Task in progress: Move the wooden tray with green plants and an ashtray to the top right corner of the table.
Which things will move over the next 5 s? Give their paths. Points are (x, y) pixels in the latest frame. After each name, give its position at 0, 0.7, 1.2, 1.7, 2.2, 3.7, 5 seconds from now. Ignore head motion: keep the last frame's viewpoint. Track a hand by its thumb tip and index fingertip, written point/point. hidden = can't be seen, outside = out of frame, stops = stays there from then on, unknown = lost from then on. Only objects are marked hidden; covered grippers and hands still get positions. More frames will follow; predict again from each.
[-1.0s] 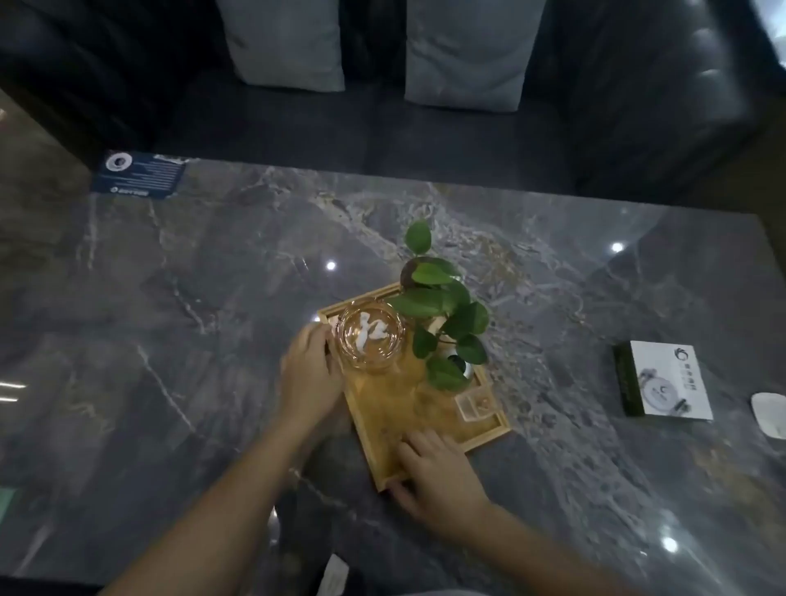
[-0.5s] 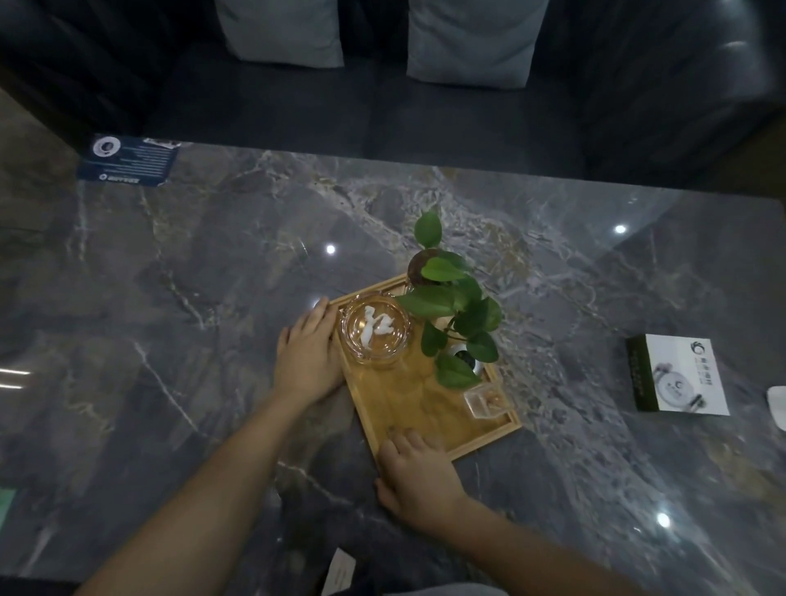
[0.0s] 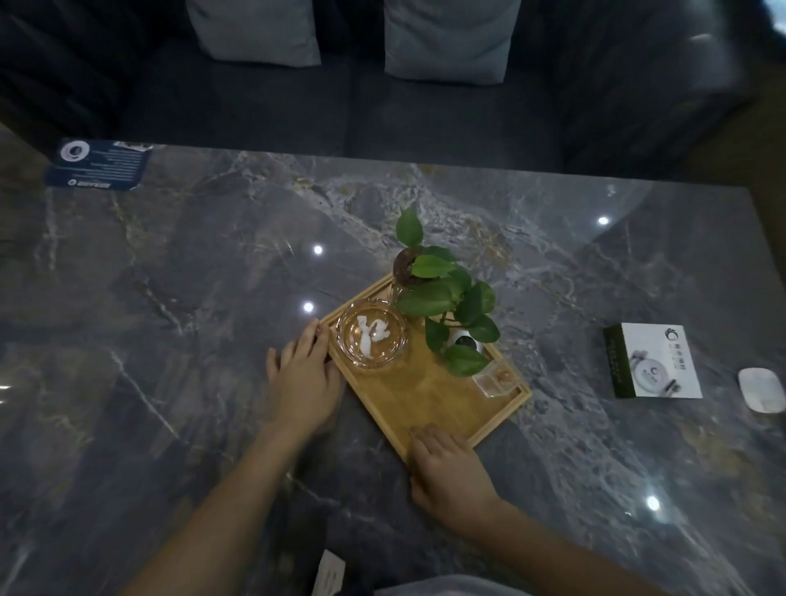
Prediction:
wooden tray with plants and ashtray: (420, 366) (438, 343) (458, 303) (462, 296) (476, 280) (609, 231) (699, 255)
left hand: (333, 355)/(321, 320) (398, 372)/(341, 316) (417, 340)/(347, 301) (424, 339)/(361, 295) (443, 325)/(383, 294) (576, 272)/(508, 242) (645, 262)/(611, 212)
right hand: (421, 487)/(420, 451) (466, 468)/(465, 449) (509, 392)/(509, 384) (509, 381)/(510, 372) (522, 358)/(524, 351) (657, 294)/(656, 295) (708, 343)/(701, 332)

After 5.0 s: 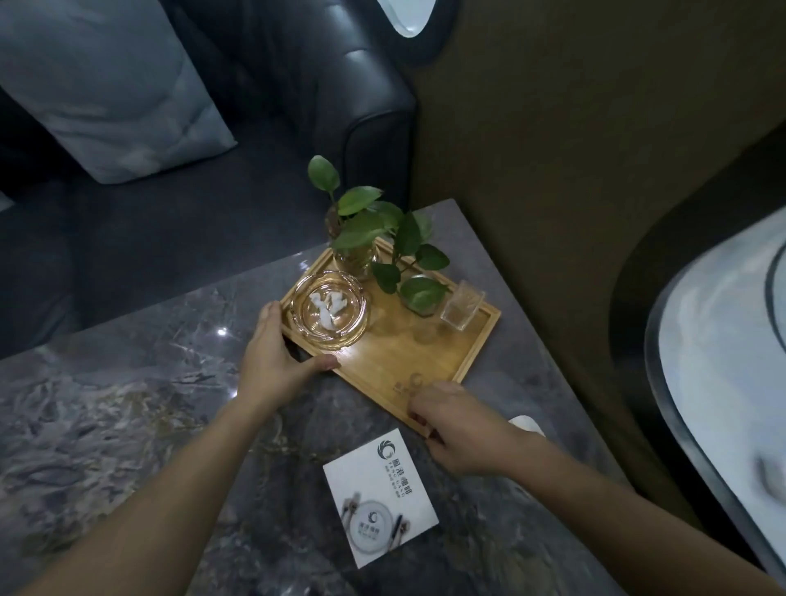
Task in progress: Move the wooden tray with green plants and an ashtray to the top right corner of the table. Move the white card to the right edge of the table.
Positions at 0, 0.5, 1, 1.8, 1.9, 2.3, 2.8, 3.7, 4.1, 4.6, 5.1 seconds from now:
wooden tray with plants and ashtray: (389, 329) (387, 326) (413, 330) (450, 323) (453, 322) stops
white printed card box: (379, 496) (379, 496) (379, 496) (379, 496) (379, 496) (379, 496) (379, 496) (386, 491) (387, 503) (426, 553) (546, 566)
left hand: (343, 358)/(294, 307) (357, 368)/(315, 339) (371, 363)/(348, 321) (398, 345)/(395, 305) (401, 342)/(399, 302) (405, 340)/(403, 301) (408, 359)/(399, 323) (401, 557)/(347, 436) (402, 564)/(349, 457) outside/(392, 501) outside/(522, 510)
right hand: (436, 432)/(424, 421) (445, 410)/(462, 376) (457, 421)/(473, 401) (472, 416)/(483, 402) (474, 414)/(484, 402) (477, 412)/(486, 399) (486, 420)/(490, 399) (410, 535)/(413, 463) (412, 542)/(408, 473) outside/(458, 526) outside/(591, 570)

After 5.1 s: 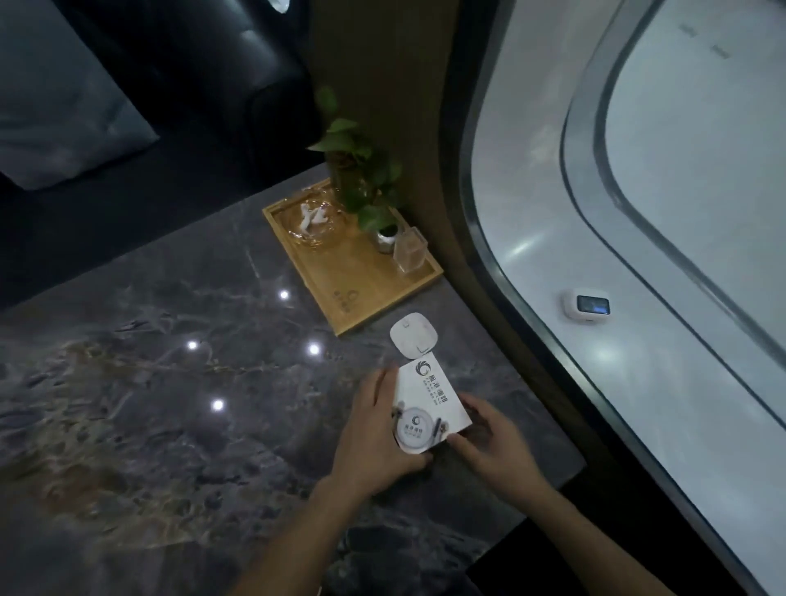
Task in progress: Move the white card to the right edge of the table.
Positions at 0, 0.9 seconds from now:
white printed card box: (426, 404) (485, 353)
left hand: (436, 450)/(405, 367) (499, 379)/(455, 320)
right hand: (449, 436)/(452, 395) (499, 417)/(492, 369)

